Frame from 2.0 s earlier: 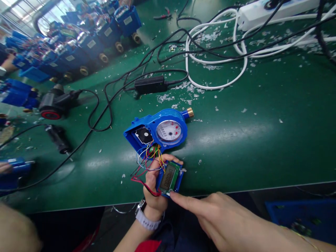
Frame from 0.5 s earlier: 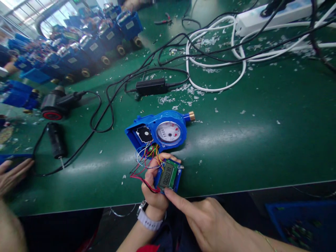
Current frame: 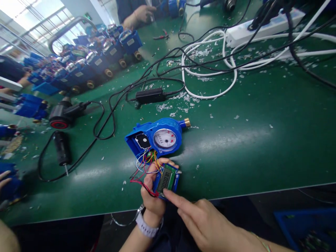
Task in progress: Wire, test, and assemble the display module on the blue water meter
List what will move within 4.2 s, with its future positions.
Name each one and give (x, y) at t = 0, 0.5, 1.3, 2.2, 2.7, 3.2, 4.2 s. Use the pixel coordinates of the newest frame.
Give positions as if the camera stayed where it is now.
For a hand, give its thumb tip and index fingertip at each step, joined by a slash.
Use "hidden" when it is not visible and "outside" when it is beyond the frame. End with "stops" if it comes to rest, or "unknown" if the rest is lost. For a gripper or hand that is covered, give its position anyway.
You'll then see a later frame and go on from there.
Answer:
LCD display module in blue frame: (167, 180) (170, 180) (170, 177) (172, 177) (172, 176) (174, 179) (178, 175)
left hand: (147, 172)/(168, 162) (168, 225)/(174, 159) (175, 204)/(173, 159) (169, 183)/(172, 160) (182, 205)/(175, 158) (183, 213)/(181, 157) (188, 210)/(181, 158)
right hand: (183, 214)/(164, 193) (189, 205)/(165, 195) (191, 212)/(167, 192) (204, 214)/(171, 193) (194, 217)/(172, 192) (205, 208)/(174, 192) (199, 211)/(175, 193)

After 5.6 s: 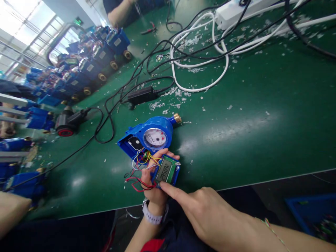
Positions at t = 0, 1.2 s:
right hand: (188, 204)/(163, 182) (173, 203)/(158, 187)

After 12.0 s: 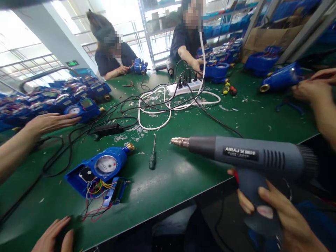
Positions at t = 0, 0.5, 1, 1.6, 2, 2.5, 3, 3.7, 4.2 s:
LCD display module in blue frame: (117, 191) (117, 191) (117, 192) (120, 189) (125, 192) (121, 198) (106, 208) (105, 212) (102, 214)
gray heat gun with metal nozzle: (252, 160) (235, 123) (174, 126) stops
green-handled screwdriver: (153, 155) (153, 155) (153, 155) (166, 161) (142, 185) (132, 186) (129, 194) (117, 227) (113, 231)
right hand: (253, 186)/(232, 172) (233, 134)/(231, 133) (187, 157)/(186, 144) (167, 166)/(163, 162) (126, 207)/(140, 171) (116, 216)/(129, 178) (126, 207)/(125, 192) (130, 235)/(112, 233) (130, 234)/(106, 238)

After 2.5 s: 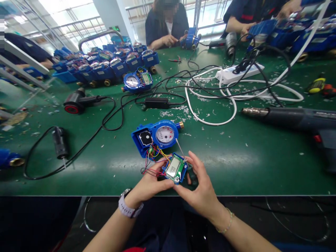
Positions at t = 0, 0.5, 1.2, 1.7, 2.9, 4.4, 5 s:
LCD display module in blue frame: (175, 169) (168, 173) (165, 175) (165, 176) (166, 172) (169, 169) (169, 171)
green-handled screwdriver: (187, 162) (190, 168) (183, 193) (185, 196) (182, 197) hidden (183, 195)
left hand: (176, 182)/(173, 157) (158, 172)/(173, 155) (162, 196)/(170, 156) (160, 207)/(174, 162) (169, 200)/(173, 155) (169, 177)/(172, 156) (175, 200)/(174, 155)
right hand: (175, 182)/(188, 154) (192, 180)/(190, 166) (200, 206)/(182, 196) (205, 206)/(183, 200) (193, 205)/(178, 196) (183, 203)/(164, 180) (199, 205)/(184, 207)

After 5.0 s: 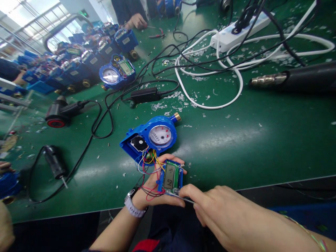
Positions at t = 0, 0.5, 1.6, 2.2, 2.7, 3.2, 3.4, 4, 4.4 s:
green-handled screwdriver: (192, 202) (193, 202) (216, 189) (209, 202) (203, 211) (194, 203) (191, 200) (190, 199) (181, 199)
left hand: (183, 211)/(173, 158) (184, 210)/(173, 158) (184, 207)/(173, 158) (184, 209)/(173, 158) (183, 206)/(173, 159) (183, 205)/(174, 159) (182, 205)/(173, 158) (181, 205)/(172, 154) (136, 195)/(166, 155)
right hand: (213, 213)/(196, 216) (210, 212)/(189, 210) (208, 184)/(201, 197) unknown

